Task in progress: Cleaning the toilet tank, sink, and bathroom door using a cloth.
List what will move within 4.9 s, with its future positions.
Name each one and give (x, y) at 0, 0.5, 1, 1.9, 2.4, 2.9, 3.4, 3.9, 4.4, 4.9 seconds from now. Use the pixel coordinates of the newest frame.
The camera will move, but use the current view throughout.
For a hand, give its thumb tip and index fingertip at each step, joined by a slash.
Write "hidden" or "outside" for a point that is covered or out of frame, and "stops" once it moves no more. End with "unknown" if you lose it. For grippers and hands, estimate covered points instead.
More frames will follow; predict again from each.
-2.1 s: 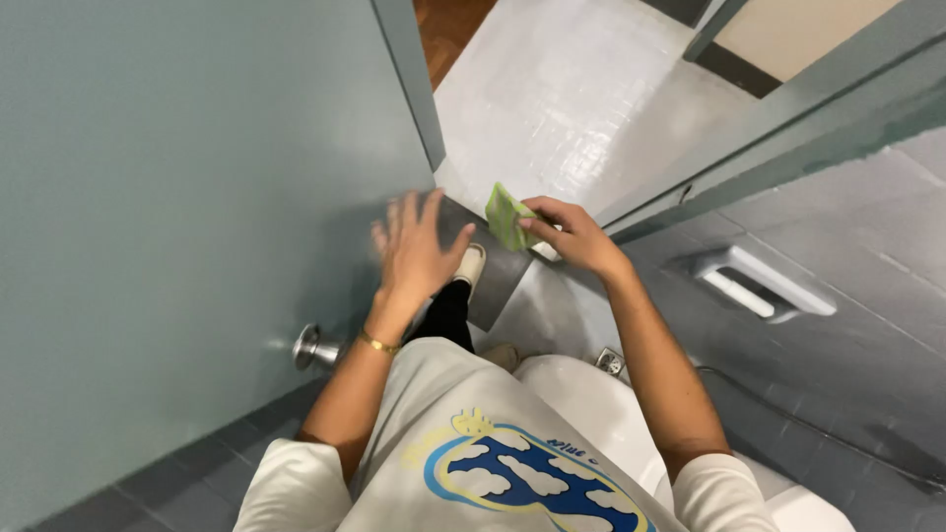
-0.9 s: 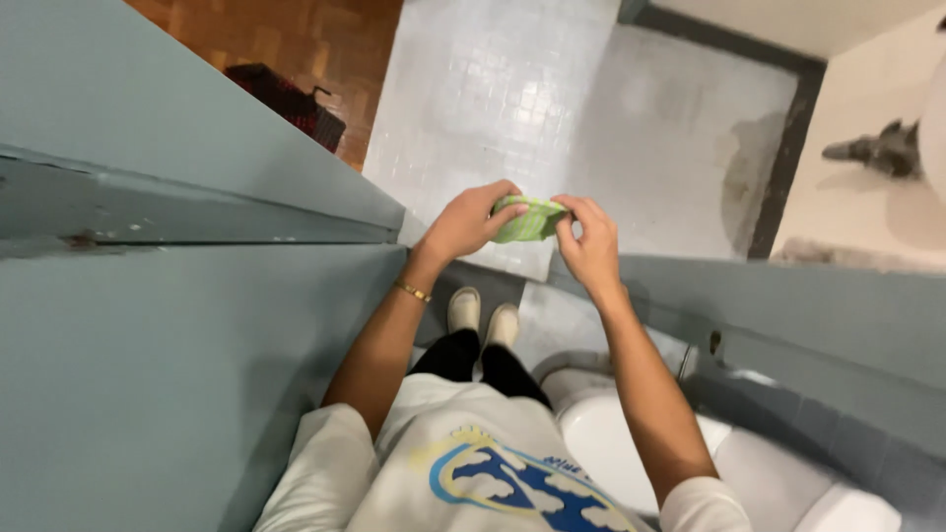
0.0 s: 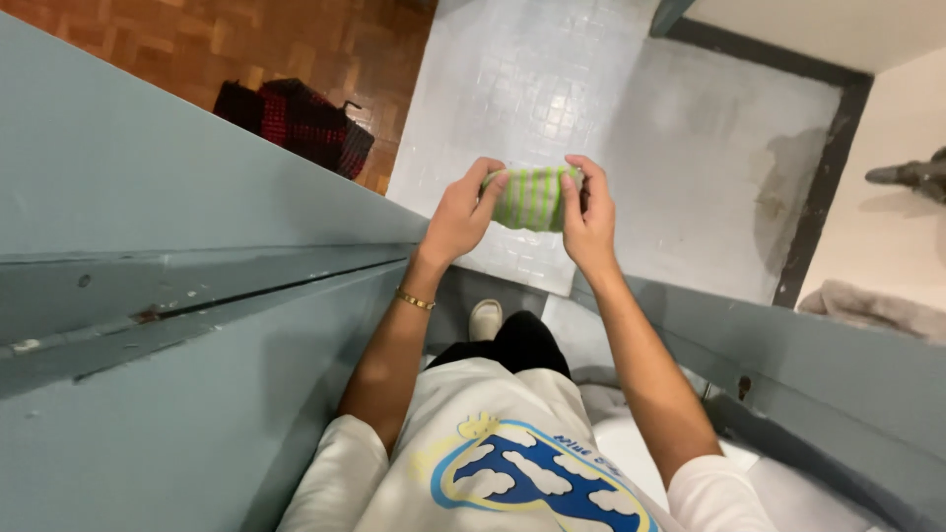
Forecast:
green striped cloth: (531, 199) (542, 193) (553, 169) (645, 183) (676, 196) (755, 235) (764, 251) (703, 238) (673, 221) (693, 233)
chrome cross-shaped faucet handle: hidden hidden hidden hidden hidden hidden hidden (918, 210) (918, 210) (856, 224)
left hand: (504, 178)/(508, 174) (518, 181)/(522, 173) (527, 151)/(535, 144) (641, 140)/(649, 147) (684, 156)/(680, 174) (775, 193)/(779, 204) (771, 226)/(802, 211) (702, 227)/(690, 232) (695, 211)/(682, 228) (719, 217)/(709, 216)
right hand: (568, 182)/(568, 161) (555, 187)/(574, 141) (571, 172)/(578, 160) (686, 167)/(685, 161) (705, 193)/(701, 192) (754, 246)/(780, 260) (764, 256)/(789, 268) (714, 249)/(741, 246) (808, 223)/(875, 246) (831, 237)/(851, 218)

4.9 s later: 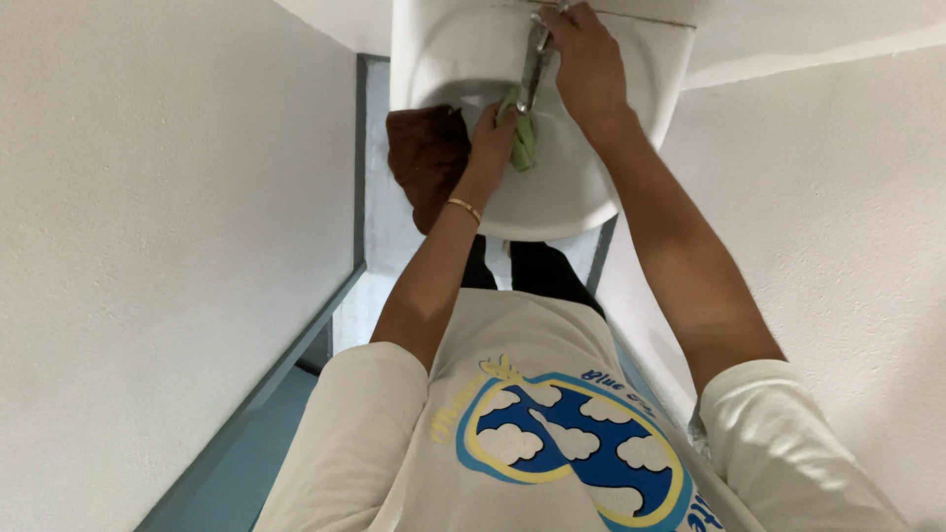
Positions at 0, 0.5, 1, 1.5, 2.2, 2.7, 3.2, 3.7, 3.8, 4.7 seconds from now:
green striped cloth: (522, 133) (521, 134) (514, 134) (508, 119) hidden hidden (507, 148) stops
left hand: (512, 112)/(511, 104) (514, 85)/(501, 102) (489, 114)/(495, 103) (487, 102)/(496, 108) (506, 100)/(516, 101) (504, 63)/(495, 40) (551, 31)/(562, 14) (510, 60)/(509, 40) (517, 70)/(516, 48) (566, 41)/(557, 21)
right hand: (558, 39)/(544, 12) (525, 151)/(549, 106) (528, 120)/(525, 93) (508, 95)/(509, 92) (505, 98)/(508, 98) (507, 108)/(507, 105) (513, 114)/(518, 123) (517, 118)/(523, 109) (521, 120)/(520, 109) (522, 122)/(522, 120)

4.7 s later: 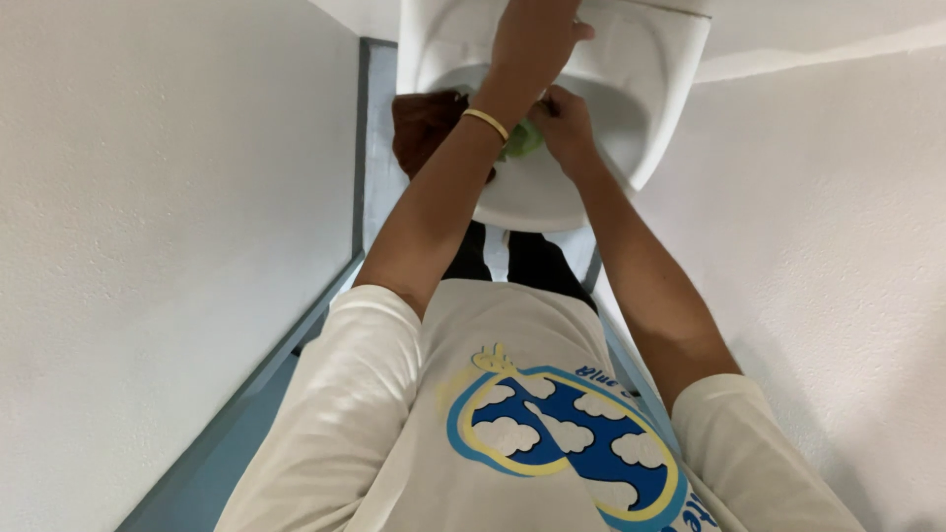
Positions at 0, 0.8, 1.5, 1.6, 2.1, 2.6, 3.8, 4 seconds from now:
green striped cloth: (523, 137) (528, 125) (539, 108) (540, 108) (523, 121) (520, 117) (515, 118) (512, 116)
left hand: (583, 30)/(574, 9) (528, 81)/(525, 92) (532, 105)/(523, 89) (536, 103)/(526, 85) (528, 87)/(510, 94) (517, 81)/(519, 81) (518, 90)/(518, 90) (511, 94)/(513, 85)
right hand: (532, 113)/(532, 112) (540, 115)/(531, 86) (485, 154)/(454, 125) (485, 146)/(461, 118) (518, 136)/(539, 96) (529, 116)/(530, 97) (526, 105)/(526, 105) (531, 102)/(524, 101)

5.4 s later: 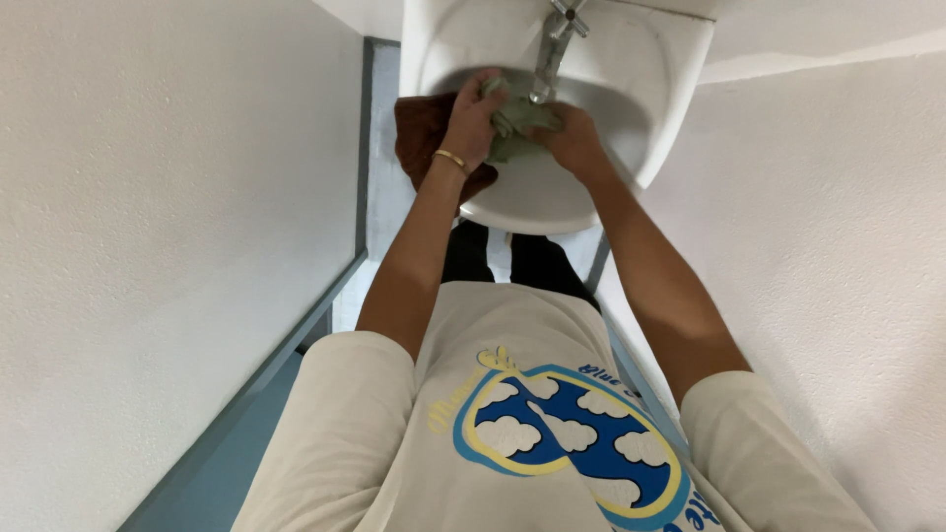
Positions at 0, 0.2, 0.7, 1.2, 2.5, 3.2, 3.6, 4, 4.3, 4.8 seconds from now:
green striped cloth: (517, 123) (523, 126) (536, 130) (543, 128) (528, 140) (530, 118) (529, 117) (540, 113) (521, 119) (523, 131)
left hand: (503, 93)/(501, 71) (507, 90)/(506, 80) (526, 75)/(534, 109) (535, 119)/(511, 105) (535, 82)/(521, 128) (511, 129)/(515, 86) (507, 113)/(509, 102) (517, 110)/(509, 101) (490, 79)/(497, 99) (516, 88)/(525, 123)
right hand: (530, 134)/(541, 111) (557, 96)/(548, 94) (546, 94)/(537, 88) (566, 106)/(557, 94) (546, 100)/(533, 115) (545, 113)/(538, 100) (537, 127)/(540, 94) (566, 104)/(556, 96) (543, 99)/(542, 77) (528, 86)/(518, 101)

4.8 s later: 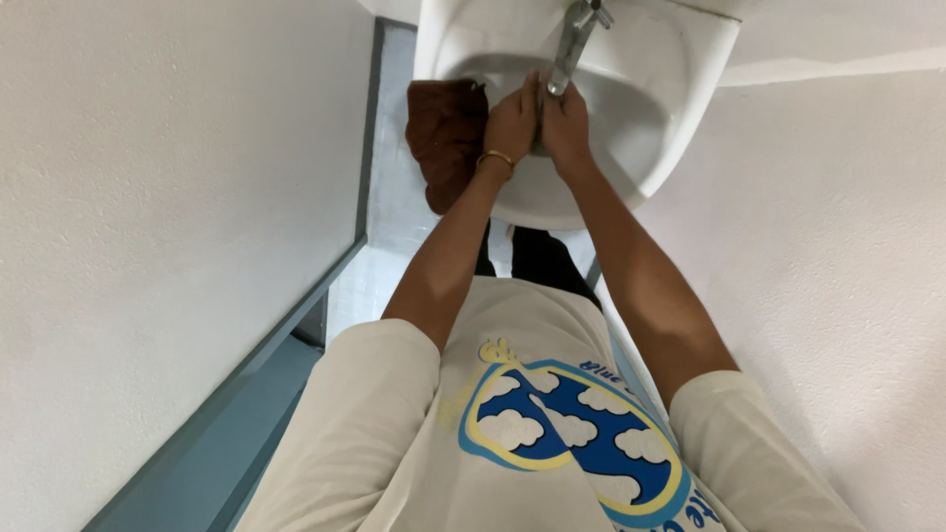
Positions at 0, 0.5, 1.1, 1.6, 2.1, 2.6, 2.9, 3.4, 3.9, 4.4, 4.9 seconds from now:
green striped cloth: (538, 124) (537, 118) (535, 109) (544, 113) (550, 101) (532, 110) (541, 126) (539, 124) (535, 113) (540, 143) (537, 120)
left hand: (534, 80)/(540, 116) (538, 79)/(528, 101) (525, 76)/(533, 94) (528, 63)/(547, 82) (528, 89)/(527, 68) (519, 102)/(496, 76) (534, 77)/(540, 95) (533, 74)/(543, 90) (512, 102)/(488, 67) (538, 72)/(551, 114) (519, 74)/(529, 79)
right hand: (547, 78)/(534, 93) (548, 109)/(544, 91) (541, 83)/(537, 78) (560, 82)/(553, 68) (546, 111)/(552, 93) (547, 102)/(548, 92) (545, 82)/(545, 64) (545, 76)/(542, 72) (560, 94)/(554, 86) (545, 80)/(543, 87) (541, 107)/(547, 94)

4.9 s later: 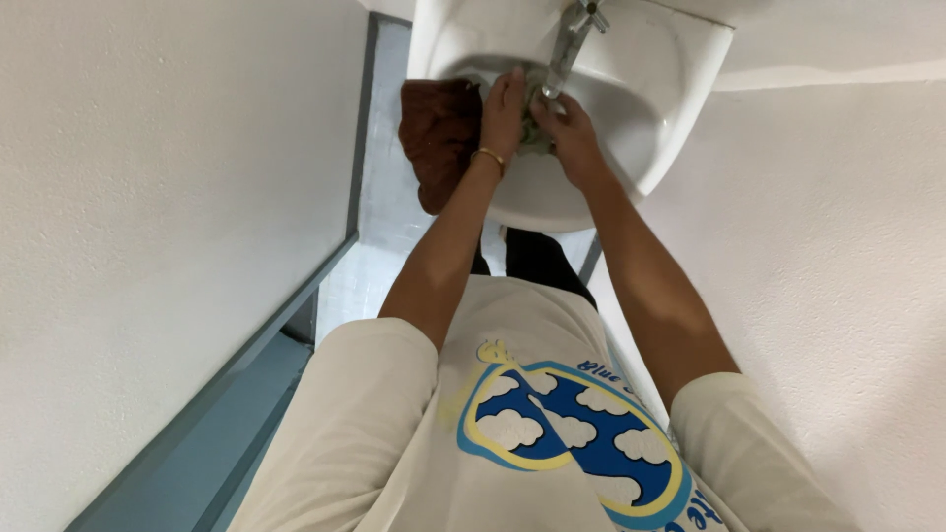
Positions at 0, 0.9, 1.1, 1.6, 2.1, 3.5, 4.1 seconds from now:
green striped cloth: (534, 121) (531, 117) (530, 127) (532, 156) (542, 122) (538, 109) (541, 111)
left hand: (517, 74)/(527, 79) (507, 94)/(507, 66) (520, 80)/(537, 103) (526, 85)/(537, 125) (528, 97)/(523, 106) (536, 93)/(523, 83) (514, 97)/(510, 91)
right hand: (538, 108)/(544, 94) (548, 110)/(552, 82) (550, 107)/(547, 88) (540, 95)/(537, 101) (537, 142)/(551, 137) (554, 118)/(563, 80) (578, 112)/(579, 110)

